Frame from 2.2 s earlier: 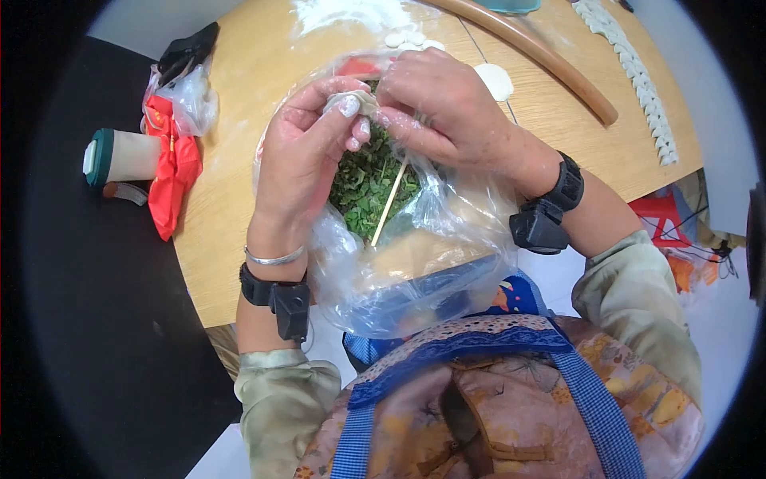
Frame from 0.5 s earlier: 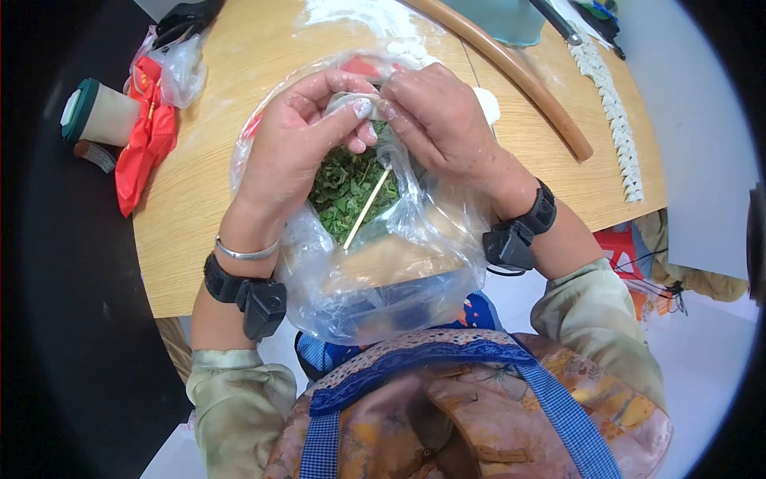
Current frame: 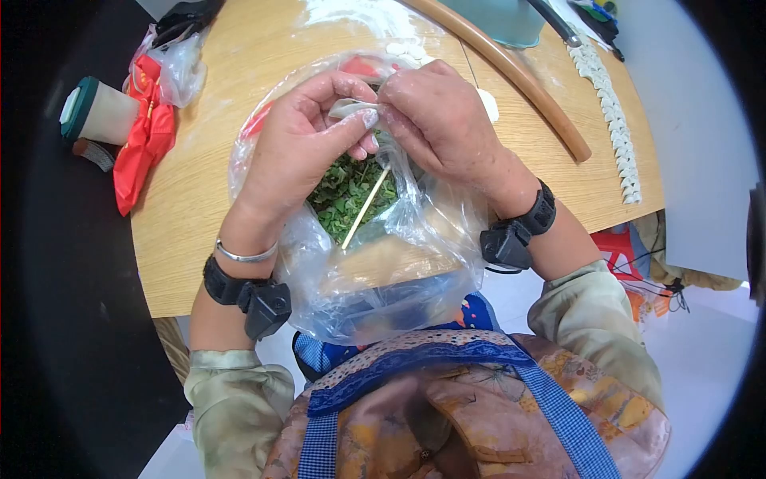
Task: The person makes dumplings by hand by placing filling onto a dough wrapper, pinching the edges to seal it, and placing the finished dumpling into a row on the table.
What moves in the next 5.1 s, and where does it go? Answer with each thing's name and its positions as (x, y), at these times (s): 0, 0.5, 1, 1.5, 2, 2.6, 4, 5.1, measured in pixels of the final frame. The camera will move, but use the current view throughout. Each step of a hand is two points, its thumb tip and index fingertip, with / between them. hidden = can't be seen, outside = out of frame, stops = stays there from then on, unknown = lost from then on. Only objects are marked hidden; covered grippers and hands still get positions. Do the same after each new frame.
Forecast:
hand-folded dumpling: (356, 110) (358, 106) (361, 106) (362, 107) (362, 109) (359, 113) (372, 107) (389, 152)
left hand: (371, 116)/(374, 99) (368, 109)/(367, 92) (367, 110)/(366, 88) (373, 112)/(369, 86) (371, 119)/(371, 88) (372, 122)/(372, 92) (374, 122)/(379, 96) (382, 145)/(390, 129)
right hand: (387, 114)/(392, 107) (386, 116)/(387, 96) (390, 111)/(391, 94) (391, 112)/(394, 96) (394, 121)/(385, 105) (390, 121)/(391, 104) (387, 111)/(385, 94) (397, 101)/(384, 111)

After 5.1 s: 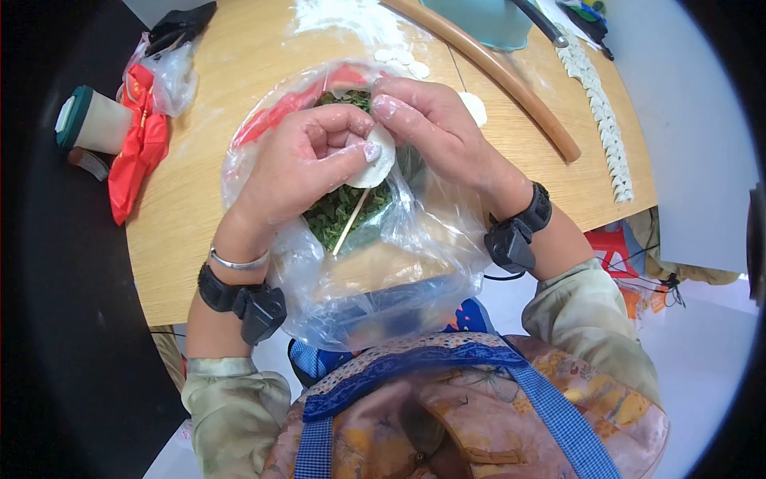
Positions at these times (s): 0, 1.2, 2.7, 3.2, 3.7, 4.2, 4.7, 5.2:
hand-folded dumpling: (375, 159) (366, 163) (365, 129) (365, 124) (350, 119) (346, 110) (344, 103) (348, 99)
left hand: (368, 152)/(375, 136) (367, 144)/(371, 139) (360, 126)/(363, 114) (357, 123)/(359, 112) (354, 117)/(363, 109) (351, 107)/(360, 100) (348, 104)/(368, 99) (351, 119)/(356, 94)
right hand: (380, 108)/(369, 118) (371, 120)/(372, 127) (373, 116)/(373, 118) (376, 115)/(378, 120) (375, 110)/(369, 122) (377, 103)/(378, 114) (379, 101)/(357, 89) (377, 105)/(385, 114)

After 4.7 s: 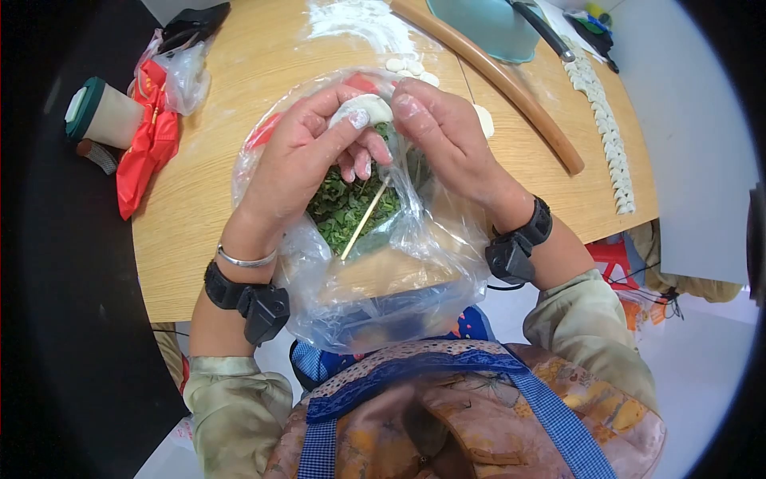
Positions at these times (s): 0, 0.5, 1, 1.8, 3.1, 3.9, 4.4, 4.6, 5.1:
hand-folded dumpling: (363, 111) (365, 107) (372, 112) (610, 83) (589, 90) (616, 102) (616, 102) (616, 102) hidden
left hand: (366, 112)/(384, 108) (367, 127)/(372, 102) (364, 127)/(367, 93) (373, 143)/(376, 82) unknown
right hand: (396, 111)/(374, 98) (393, 114)/(399, 123) (385, 129)/(380, 92) (608, 76)/(613, 69) (595, 94)/(594, 89) (598, 121)/(600, 118) (437, 164)/(452, 161) (435, 151)/(451, 147) (451, 118)/(453, 108)

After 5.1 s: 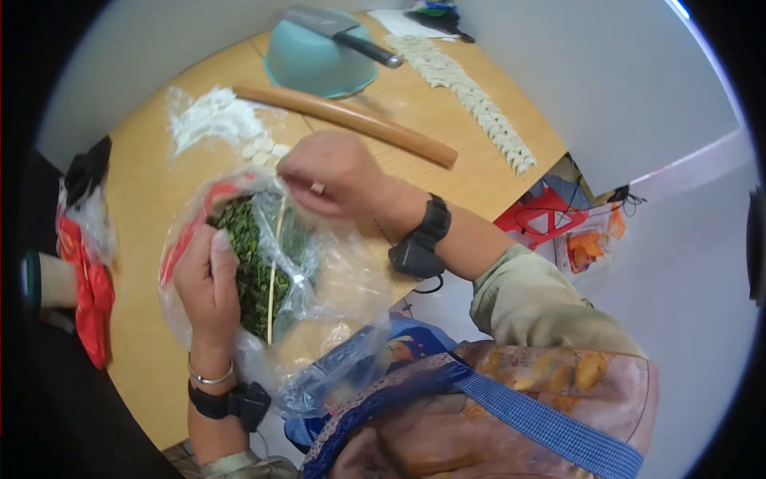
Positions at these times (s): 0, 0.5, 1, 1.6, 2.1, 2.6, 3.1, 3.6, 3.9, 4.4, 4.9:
round dough wrapper: (335, 169) (335, 169) (332, 170) (328, 148) (273, 233) (267, 241) (269, 245) (261, 235) (241, 239) (240, 230) (264, 231)
round dough wrapper: (335, 169) (335, 169) (331, 170) (327, 149) (272, 232) (267, 240) (271, 244) (265, 227) (271, 197) (296, 160) (296, 160)
left hand: (219, 234)/(225, 260) (223, 239)/(223, 226) (225, 238)/(224, 224) (238, 240)/(237, 225) (257, 248)/(256, 234) (256, 246)/(251, 230) (254, 253)/(248, 226) (249, 253)/(239, 245) (226, 244)/(213, 239) (218, 229)/(213, 213) (240, 240)/(240, 224)
right hand: (295, 190)/(290, 182) (313, 135)/(321, 133) (335, 168)/(334, 151) (323, 151)/(322, 138) (276, 242)/(255, 204) (268, 227)/(258, 217) (268, 223)/(262, 228) (271, 210)/(266, 216) (290, 163)/(281, 170) (313, 131)/(316, 121) (270, 241)/(264, 223)

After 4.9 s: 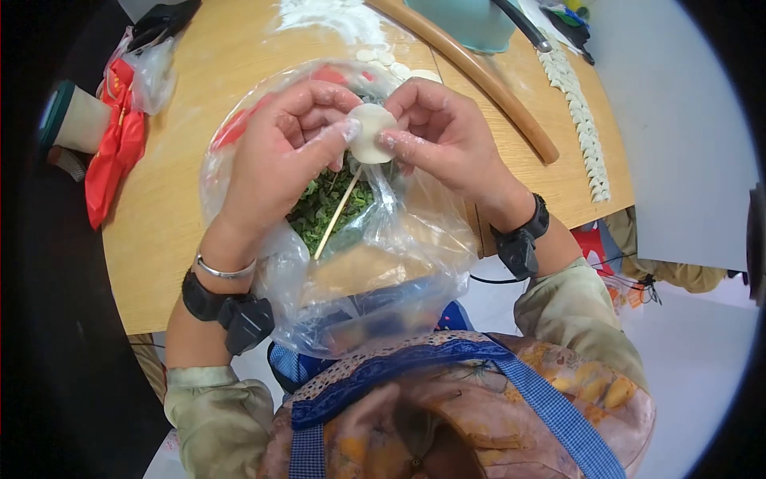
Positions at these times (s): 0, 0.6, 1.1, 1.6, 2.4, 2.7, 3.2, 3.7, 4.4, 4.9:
round dough wrapper: (371, 133) (290, 87) (284, 86) (291, 91) (326, 113) (330, 113) (323, 105) (326, 106) (330, 109) (334, 103)
pinch of chopped green filling: hidden hidden (308, 161) (319, 134) (327, 114) (331, 115) (324, 106) (324, 107) (327, 108) hidden
left hand: (349, 127)/(354, 112) (288, 85)/(300, 72) (280, 83)/(295, 71) (283, 85)/(308, 76) (321, 104)/(345, 91) (324, 103)/(346, 91) (315, 99)/(338, 87) (316, 93)/(346, 85) (321, 93)/(353, 95) (337, 104)/(354, 96)
right hand: (382, 144)/(380, 124) (354, 158)/(349, 146) (322, 172)/(311, 158) (334, 138)/(332, 125) (348, 120)/(349, 102) (355, 118)/(350, 102) (362, 117)/(353, 99) (348, 124)/(350, 112) (357, 108)/(353, 95) (360, 112)/(365, 92)

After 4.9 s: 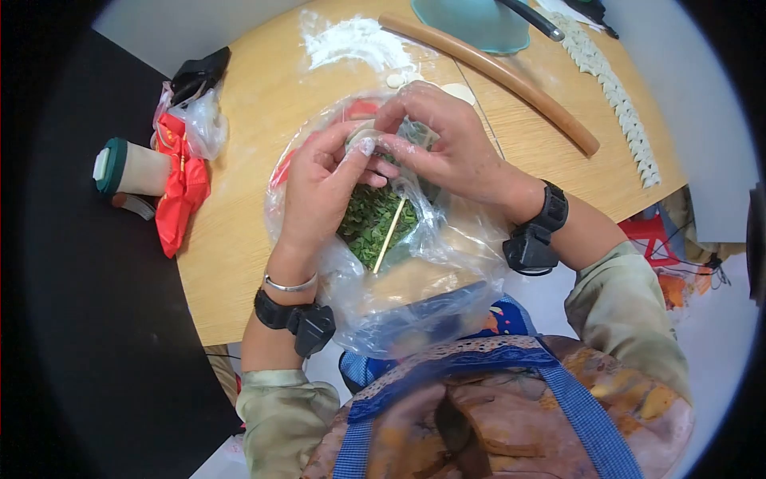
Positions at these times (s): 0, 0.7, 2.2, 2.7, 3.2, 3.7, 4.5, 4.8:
round dough wrapper: (365, 139) (361, 132) (369, 145) (369, 143) (374, 143) (379, 148) (381, 147) (385, 149)
left hand: (368, 140)/(383, 128) (349, 132)/(374, 125) (372, 146)/(383, 138) (370, 153)/(373, 129) (379, 158)/(381, 134) (383, 166)/(387, 144) stops
right hand: (388, 144)/(389, 126) (385, 154)/(399, 139) (389, 159)/(396, 144) (393, 164)/(396, 144) (393, 151)/(389, 138) (394, 168)/(400, 148) (391, 165)/(394, 143) (394, 171)/(396, 146)

